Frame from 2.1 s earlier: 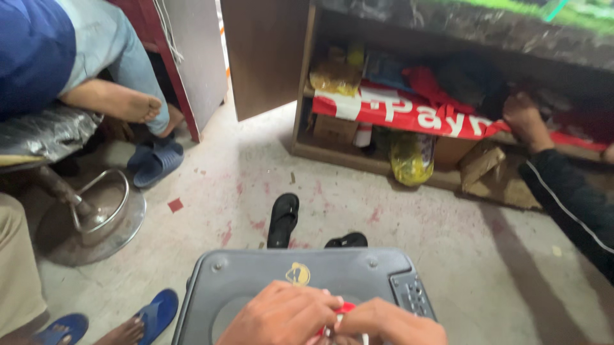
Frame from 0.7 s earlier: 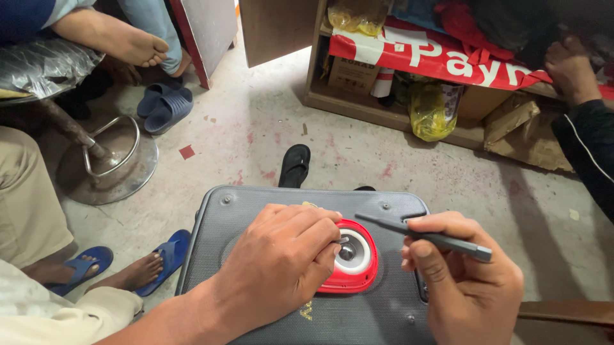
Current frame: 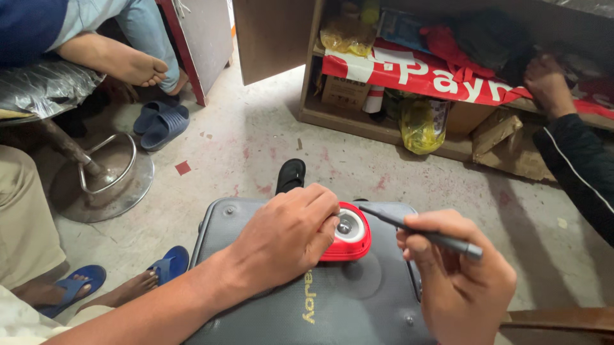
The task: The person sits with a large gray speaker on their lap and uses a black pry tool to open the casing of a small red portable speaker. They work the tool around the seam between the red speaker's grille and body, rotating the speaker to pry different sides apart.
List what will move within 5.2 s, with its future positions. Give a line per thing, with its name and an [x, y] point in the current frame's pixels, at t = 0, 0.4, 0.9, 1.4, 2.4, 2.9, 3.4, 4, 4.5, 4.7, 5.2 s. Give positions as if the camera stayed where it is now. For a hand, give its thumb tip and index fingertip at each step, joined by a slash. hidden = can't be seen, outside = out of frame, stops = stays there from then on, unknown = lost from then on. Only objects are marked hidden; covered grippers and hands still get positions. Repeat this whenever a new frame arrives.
small red portable speaker: [341, 232] [339, 218] [346, 229] [344, 213] [339, 215] [339, 218] [334, 215] [333, 211] [331, 220] stops
black pry tool: [422, 233] [403, 187] [412, 180] [405, 179] [387, 190] [393, 185] [413, 170] [410, 169] [388, 179] [386, 181] [383, 185]
left hand: [335, 225]/[331, 218] [336, 210]/[331, 203] [342, 224]/[339, 213] [344, 204]/[342, 196] [339, 210]/[336, 204] [343, 215]/[340, 204] [339, 244]/[341, 182] [314, 245]/[353, 186] [312, 248]/[352, 205] [314, 248]/[349, 208] [313, 245]/[351, 210]
right hand: [409, 236]/[414, 220] [394, 188]/[394, 173] [402, 182]/[403, 174] [398, 177]/[401, 174] [383, 191]/[382, 187] [376, 198]/[377, 171] [399, 178]/[442, 132] [394, 181]/[445, 127] [379, 195]/[412, 136] [377, 198]/[405, 140] [371, 203]/[398, 145]

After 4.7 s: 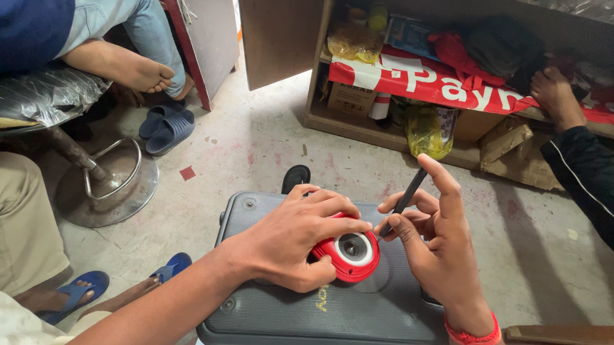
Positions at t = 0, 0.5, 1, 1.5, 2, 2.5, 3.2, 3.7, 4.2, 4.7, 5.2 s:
small red portable speaker: [346, 241] [346, 242] [345, 242] [339, 236] stops
black pry tool: [404, 201] [400, 206] [400, 209] [399, 218] [395, 224] [390, 225] [394, 229] [393, 225] [391, 223] stops
right hand: [394, 219]/[424, 159] [388, 224]/[417, 165] [391, 221]/[417, 169] [388, 230]/[417, 183] [383, 238]/[409, 191] [383, 235]/[401, 192] [392, 236]/[399, 203] [388, 234]/[397, 195] [384, 227]/[398, 190] [387, 229]/[397, 187] [388, 232]/[400, 187]

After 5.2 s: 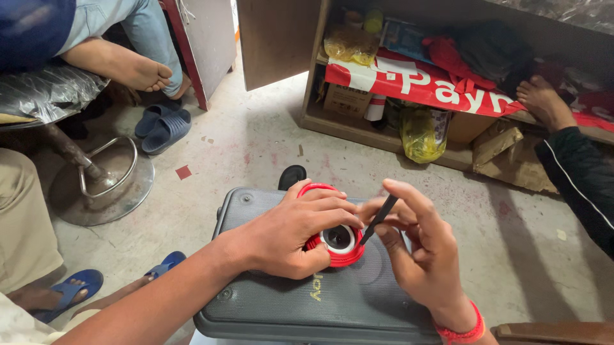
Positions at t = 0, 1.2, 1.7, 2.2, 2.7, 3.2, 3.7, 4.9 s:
right hand: [378, 228]/[390, 184] [373, 239]/[389, 192] [373, 236]/[396, 195] [372, 238]/[394, 196] [370, 240]/[392, 193] [370, 241]/[391, 192] [372, 239]/[394, 191] [377, 240]/[396, 195]

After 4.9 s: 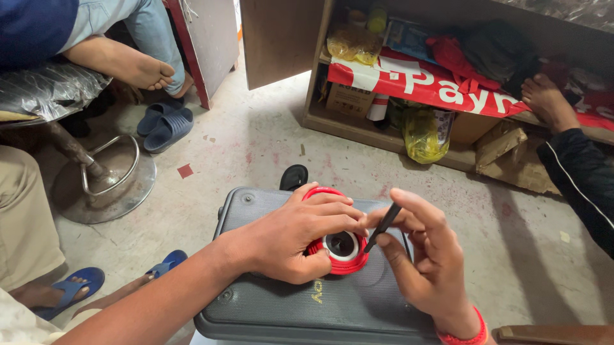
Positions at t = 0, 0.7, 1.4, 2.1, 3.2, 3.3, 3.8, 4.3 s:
black pry tool: [383, 226] [387, 225] [384, 225] [384, 225] [387, 227] [389, 227] [418, 218] [442, 217]
left hand: [326, 263]/[360, 234] [327, 264]/[364, 234] [328, 263]/[362, 232] [329, 265]/[361, 236] [328, 265]/[358, 235] [327, 264]/[358, 233] [330, 272]/[366, 241] [326, 286]/[380, 216]
right hand: [380, 242]/[400, 197] [379, 237]/[401, 188] [377, 238]/[397, 189] [378, 244]/[397, 193] [376, 247]/[397, 191] [380, 247]/[399, 188] [402, 233]/[450, 175] [420, 227]/[492, 181]

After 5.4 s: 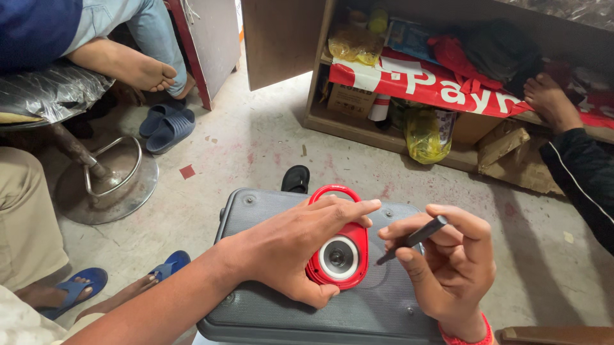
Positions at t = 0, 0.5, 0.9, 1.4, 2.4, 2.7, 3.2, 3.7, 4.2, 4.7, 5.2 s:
small red portable speaker: [338, 239] [349, 242] [344, 232] [346, 233] [346, 232] [346, 232] [346, 232] [345, 233] [343, 232] [345, 231] [351, 238]
black pry tool: [413, 240] [407, 237] [389, 251] [384, 257] [376, 261] [376, 258] [376, 258] [375, 258] [366, 255] [366, 250] [373, 249]
left hand: [330, 291]/[376, 198] [329, 283]/[371, 233] [330, 279]/[359, 244] stops
right hand: [402, 247]/[437, 206] [400, 248]/[451, 204] [384, 261]/[423, 225] [380, 267]/[415, 239] [366, 269]/[392, 241] [367, 268]/[394, 237] [372, 268]/[398, 237] [372, 269]/[394, 237] [361, 263]/[377, 233] [372, 253]/[370, 228] [359, 262]/[374, 225]

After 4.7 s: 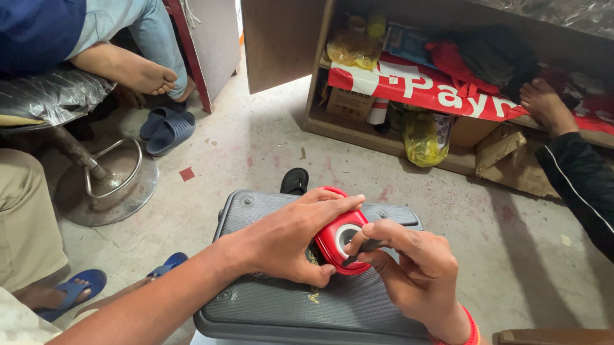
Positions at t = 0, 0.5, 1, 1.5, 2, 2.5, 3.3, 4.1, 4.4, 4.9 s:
right hand: [368, 253]/[366, 228] [355, 261]/[370, 225] [364, 254]/[364, 220] [355, 259]/[367, 216] [365, 258]/[365, 225] [366, 253]/[363, 221] [360, 255]/[359, 215] [359, 266]/[362, 227] [352, 258]/[361, 218] [355, 261]/[366, 217]

